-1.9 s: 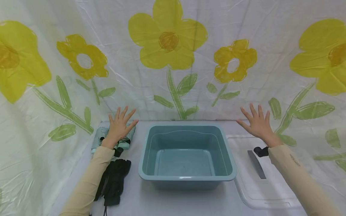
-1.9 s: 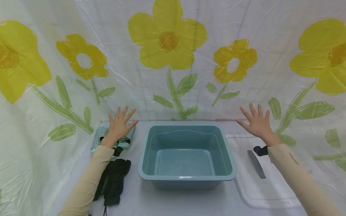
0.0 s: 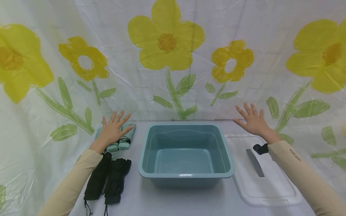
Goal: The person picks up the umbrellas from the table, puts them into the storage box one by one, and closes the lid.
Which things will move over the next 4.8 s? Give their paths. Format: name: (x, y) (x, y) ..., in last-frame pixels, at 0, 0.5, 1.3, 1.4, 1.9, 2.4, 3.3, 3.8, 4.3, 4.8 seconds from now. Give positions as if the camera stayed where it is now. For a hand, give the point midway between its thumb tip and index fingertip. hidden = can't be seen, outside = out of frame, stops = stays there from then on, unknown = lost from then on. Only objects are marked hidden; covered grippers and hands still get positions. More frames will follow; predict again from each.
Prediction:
black folded umbrella: (117, 180) (117, 180) (117, 180) (117, 180) (117, 180) (117, 181) (120, 172) (124, 161) (127, 155) (133, 150)
left hand: (128, 121) (126, 129) (124, 152) (124, 154) (123, 165) (122, 168) (123, 157) (125, 147) (127, 140) (131, 135)
right hand: (233, 113) (226, 113) (211, 123) (209, 124) (205, 128) (205, 129) unknown

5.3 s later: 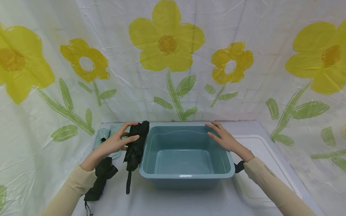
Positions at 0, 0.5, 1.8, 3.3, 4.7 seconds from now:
black folded umbrella: (137, 146) (147, 146) (166, 148) (186, 152) (201, 156)
left hand: (135, 130) (146, 130) (168, 132) (186, 138) (200, 145)

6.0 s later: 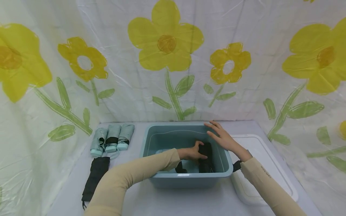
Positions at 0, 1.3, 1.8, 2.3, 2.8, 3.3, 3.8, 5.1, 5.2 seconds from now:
left hand: (203, 151) (201, 143) (194, 140) (188, 137) (180, 134) (171, 136) (162, 136) (140, 144) (138, 146)

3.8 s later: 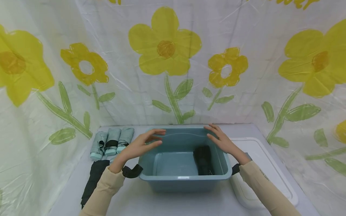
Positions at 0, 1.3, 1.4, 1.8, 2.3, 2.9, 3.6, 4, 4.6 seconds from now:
black folded umbrella in sleeve: (94, 181) (94, 181) (94, 181) (94, 181) (94, 181) (94, 181) (99, 181) (102, 181) (104, 181)
left hand: (161, 138) (139, 146) (138, 148) (132, 154) (123, 162) (112, 168) (104, 171) stops

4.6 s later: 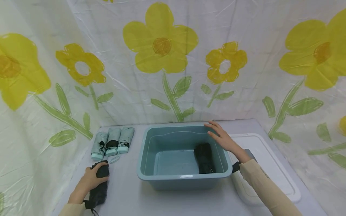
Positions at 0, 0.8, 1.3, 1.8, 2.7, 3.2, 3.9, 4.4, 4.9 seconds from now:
black folded umbrella in sleeve: (101, 183) (108, 181) (110, 173) (113, 170) (118, 162) (121, 157) (125, 154) (131, 152) (137, 148)
left hand: (105, 171) (111, 167) (112, 159) (116, 156) (120, 148) (122, 144) (127, 139) (134, 136) (141, 132)

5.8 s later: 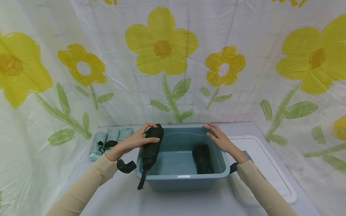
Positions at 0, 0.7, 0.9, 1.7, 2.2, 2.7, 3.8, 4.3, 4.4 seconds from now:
black folded umbrella in sleeve: (152, 147) (163, 148) (166, 149) (173, 150) (177, 153) (183, 155) (190, 160) stops
left hand: (155, 133) (167, 135) (170, 136) (177, 137) (181, 141) (186, 144) (191, 149) stops

